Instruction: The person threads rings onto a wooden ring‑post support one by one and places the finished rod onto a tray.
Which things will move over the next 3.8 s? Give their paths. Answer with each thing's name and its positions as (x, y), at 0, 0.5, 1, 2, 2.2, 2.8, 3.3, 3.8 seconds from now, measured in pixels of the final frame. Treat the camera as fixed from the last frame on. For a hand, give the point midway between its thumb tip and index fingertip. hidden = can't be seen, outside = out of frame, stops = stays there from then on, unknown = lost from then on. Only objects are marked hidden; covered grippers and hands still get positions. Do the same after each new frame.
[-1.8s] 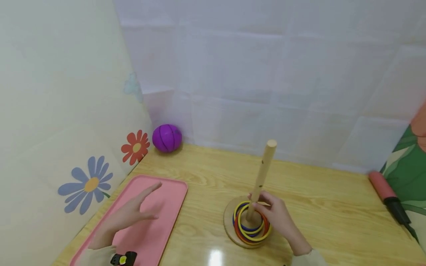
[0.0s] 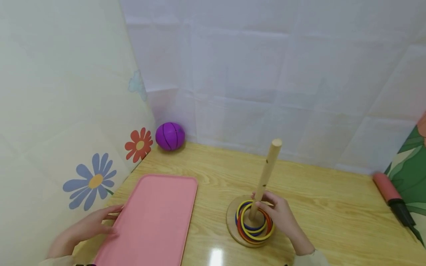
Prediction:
wooden ring post with colored rings: (254, 211) (254, 211) (259, 208) (274, 203) (273, 204) (272, 204) (275, 204) (276, 205)
pink tray: (152, 222) (172, 220) (184, 217) (232, 217) (242, 217) (255, 219) (266, 221) (269, 222)
left hand: (111, 217) (129, 215) (141, 212) (189, 207) (198, 207) (212, 208) (222, 209) (224, 210)
right hand: (239, 197) (239, 197) (245, 194) (262, 186) (261, 187) (259, 187) (261, 186) (263, 189)

